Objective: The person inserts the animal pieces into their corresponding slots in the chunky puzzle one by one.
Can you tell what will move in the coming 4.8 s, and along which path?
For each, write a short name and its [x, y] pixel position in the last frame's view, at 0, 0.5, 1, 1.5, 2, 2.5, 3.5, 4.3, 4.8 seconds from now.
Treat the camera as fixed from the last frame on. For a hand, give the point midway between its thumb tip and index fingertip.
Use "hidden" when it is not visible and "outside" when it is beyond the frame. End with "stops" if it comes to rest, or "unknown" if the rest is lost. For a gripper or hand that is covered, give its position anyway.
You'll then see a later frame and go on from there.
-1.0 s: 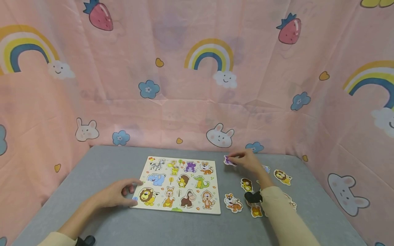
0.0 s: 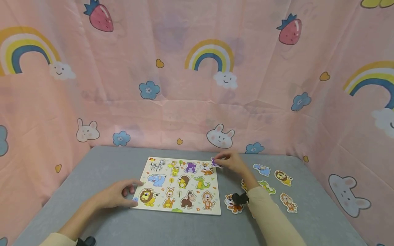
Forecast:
purple hippo puzzle piece: [216, 163] [208, 164] [200, 164] [193, 166] stops
right hand: [219, 160] [212, 162] [204, 162] [197, 163] [195, 163] [194, 164] [194, 165] [207, 161] [219, 159]

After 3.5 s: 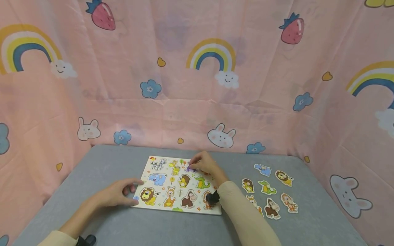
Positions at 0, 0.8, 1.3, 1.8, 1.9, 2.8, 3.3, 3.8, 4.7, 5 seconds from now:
right hand: [195, 165] [207, 160] [220, 158] [230, 157] [232, 157] [241, 163] [242, 170] [243, 176] [240, 192] [239, 195]

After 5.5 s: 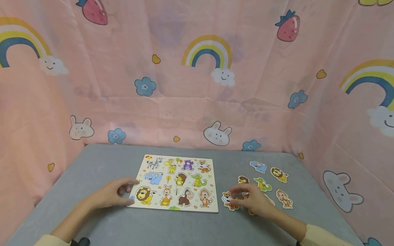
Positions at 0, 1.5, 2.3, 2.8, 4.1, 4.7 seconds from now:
orange and white tiger puzzle piece: [230, 200] [227, 197] [222, 185] [217, 179] [211, 169] [206, 167]
right hand: [234, 196] [231, 196] [226, 184] [221, 179] [217, 168] [214, 165]

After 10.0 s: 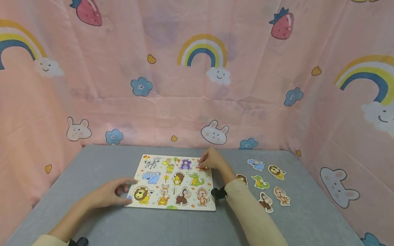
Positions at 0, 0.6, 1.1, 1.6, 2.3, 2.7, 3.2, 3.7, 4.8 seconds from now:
right hand: [205, 165] [205, 163] [205, 163] [205, 163] [211, 157] [226, 155] [242, 152] [257, 153] [260, 159]

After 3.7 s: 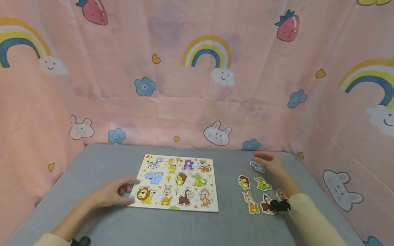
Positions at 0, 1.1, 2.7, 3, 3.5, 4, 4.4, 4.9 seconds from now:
blue elephant puzzle piece: [258, 167] [258, 167] [257, 165] [257, 165] [253, 164] [248, 160] [238, 160] [226, 160]
right hand: [259, 155] [262, 161] [262, 163] [261, 162] [256, 161] [251, 158] [242, 158] [230, 158]

